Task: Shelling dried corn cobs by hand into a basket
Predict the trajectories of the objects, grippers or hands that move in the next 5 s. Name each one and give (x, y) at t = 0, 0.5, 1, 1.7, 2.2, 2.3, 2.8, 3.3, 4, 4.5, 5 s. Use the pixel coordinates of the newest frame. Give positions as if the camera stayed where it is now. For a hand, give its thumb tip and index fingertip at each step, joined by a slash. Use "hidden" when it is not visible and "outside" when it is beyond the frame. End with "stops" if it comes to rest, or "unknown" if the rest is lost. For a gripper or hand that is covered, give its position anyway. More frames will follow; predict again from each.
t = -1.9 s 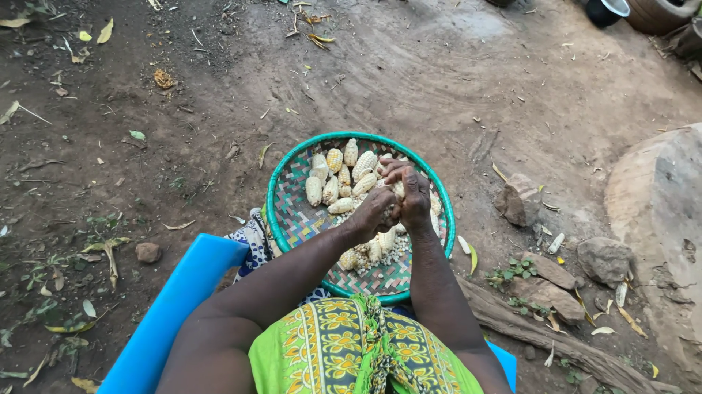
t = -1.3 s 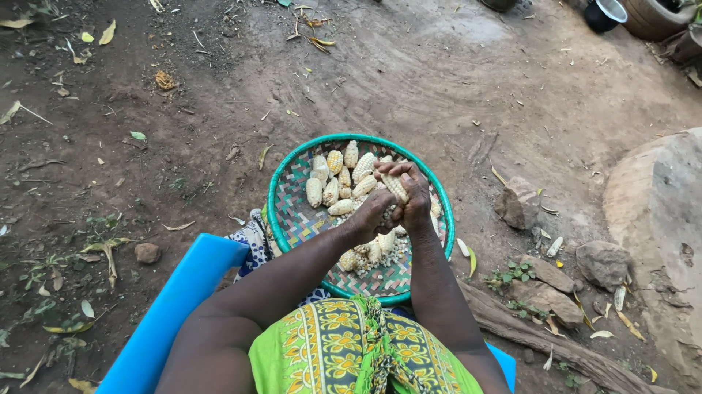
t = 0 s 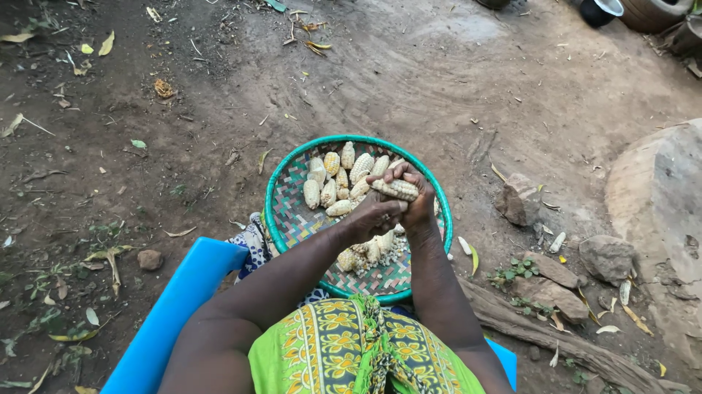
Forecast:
pale dried corn cob: (396, 189) (396, 189) (400, 188) (403, 193) (412, 191) (413, 191) (408, 193) (406, 195) (417, 195) (419, 194) (415, 190)
left hand: (406, 203)/(401, 211) (402, 196)/(400, 208) (405, 190)/(405, 200) (403, 206)/(400, 212) (404, 186)/(402, 207) (405, 187)/(399, 212) (391, 196)/(395, 201) (392, 194)/(396, 201) (400, 192)/(400, 212) (406, 198)/(403, 212) (409, 201)/(407, 211)
right hand: (405, 174)/(395, 175) (405, 176)/(399, 174) (410, 176)/(407, 172) (412, 178)/(414, 174) (429, 177)/(434, 177) (431, 177)/(434, 177) (424, 183)/(427, 180) (419, 187)/(422, 185) (436, 180)/(437, 178) (437, 177)/(438, 171) (432, 172)/(431, 162)

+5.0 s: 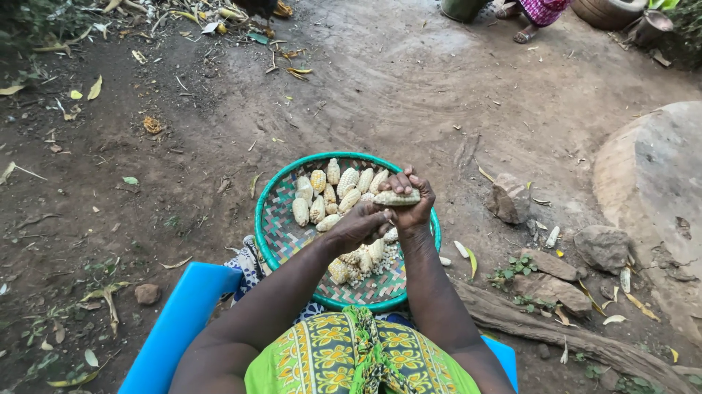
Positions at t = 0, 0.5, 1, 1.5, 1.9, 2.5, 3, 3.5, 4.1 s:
pale dried corn cob: (397, 198) (383, 200) (380, 195) (377, 201) (381, 195) (379, 201) stops
left hand: (392, 209)/(391, 219) (373, 195)/(380, 205) (373, 196)/(377, 207) (373, 197)/(380, 202) (375, 197)/(381, 209) (377, 199)/(381, 210) (378, 201)/(378, 209) stops
right hand: (411, 179)/(410, 170) (386, 188)/(369, 183) (387, 180)/(374, 181) (372, 183)/(359, 184) (389, 178)/(371, 184) (383, 184)/(372, 188) (375, 189)/(364, 193) stops

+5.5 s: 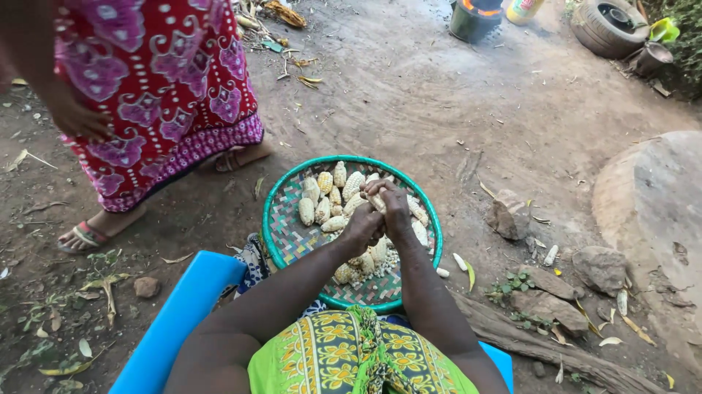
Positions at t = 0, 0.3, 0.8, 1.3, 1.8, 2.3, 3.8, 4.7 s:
left hand: (385, 213)/(386, 215) (387, 211)/(384, 211) (386, 219)/(385, 219) (385, 214)/(384, 216) (386, 210)/(388, 213) (386, 215)/(390, 220) (393, 219)/(387, 224) (388, 196)/(392, 213)
right hand: (381, 189)/(371, 194) (388, 185)/(377, 193) (389, 180)/(375, 198) (393, 178)/(379, 197) (393, 180)/(379, 197) stops

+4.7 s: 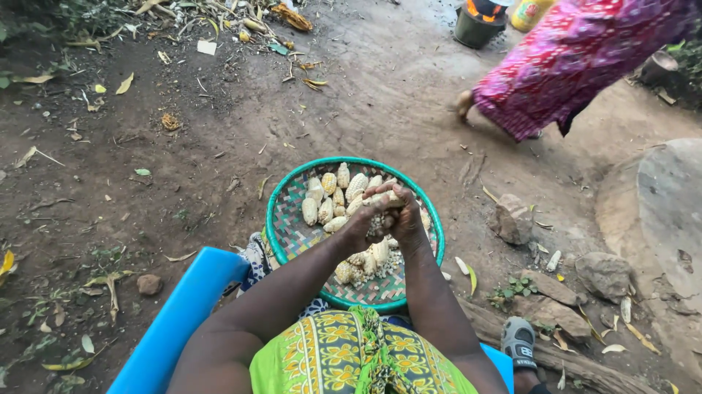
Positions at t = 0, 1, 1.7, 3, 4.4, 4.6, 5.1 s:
left hand: (391, 197)/(395, 213) (388, 210)/(393, 219) (378, 205)/(386, 211) (392, 198)/(391, 214) (374, 200)/(383, 210) (371, 204)/(378, 211) (370, 199)/(379, 208)
right hand: (395, 184)/(379, 187) (394, 183)/(381, 188) (388, 187)/(382, 188) (394, 182)/(390, 180) stops

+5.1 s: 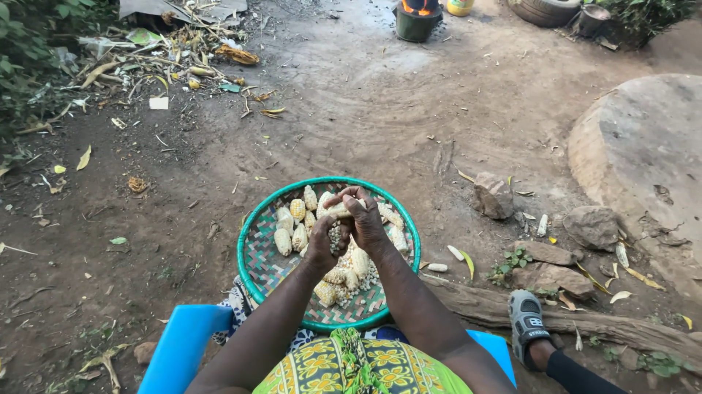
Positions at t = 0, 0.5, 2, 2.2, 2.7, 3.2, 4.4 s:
left hand: (335, 215)/(346, 222) (340, 219)/(342, 225) (337, 218)/(345, 222) (337, 212)/(348, 216) (340, 214)/(347, 215) (343, 204)/(350, 217) (352, 213)/(348, 223)
right hand: (344, 195)/(342, 195) (340, 196)/(335, 199) (334, 199)/(328, 196) (343, 194)/(335, 193) (336, 200)/(331, 197) (343, 193)/(332, 191) (343, 193)/(335, 205)

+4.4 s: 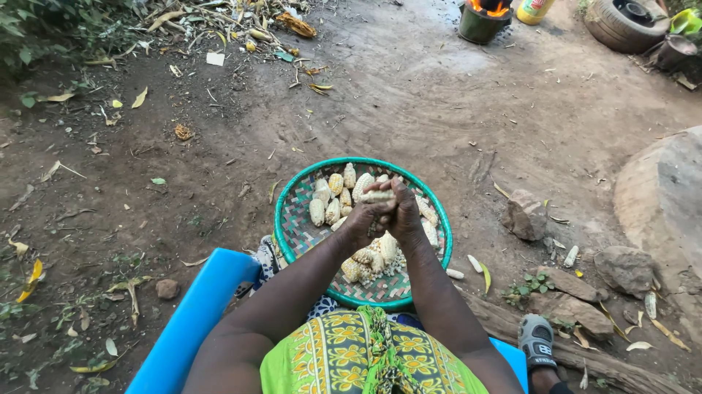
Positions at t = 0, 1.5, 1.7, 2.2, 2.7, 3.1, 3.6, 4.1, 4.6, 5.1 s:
left hand: (395, 198)/(388, 207) (387, 204)/(389, 213) (386, 202)/(388, 210) (388, 205)/(384, 211) (390, 212)/(385, 216) (394, 205)/(390, 216) (390, 208)/(385, 214) (392, 203)/(391, 211) (393, 202)/(389, 215) (386, 201)/(386, 211)
right hand: (391, 177)/(381, 187) (396, 179)/(382, 193) (393, 179)/(380, 195) (386, 204)/(378, 193) (391, 178)/(383, 198) (396, 177)/(385, 194) (386, 179)/(378, 198) (397, 178)/(383, 192) (394, 177)/(385, 195) (391, 176)/(382, 196)

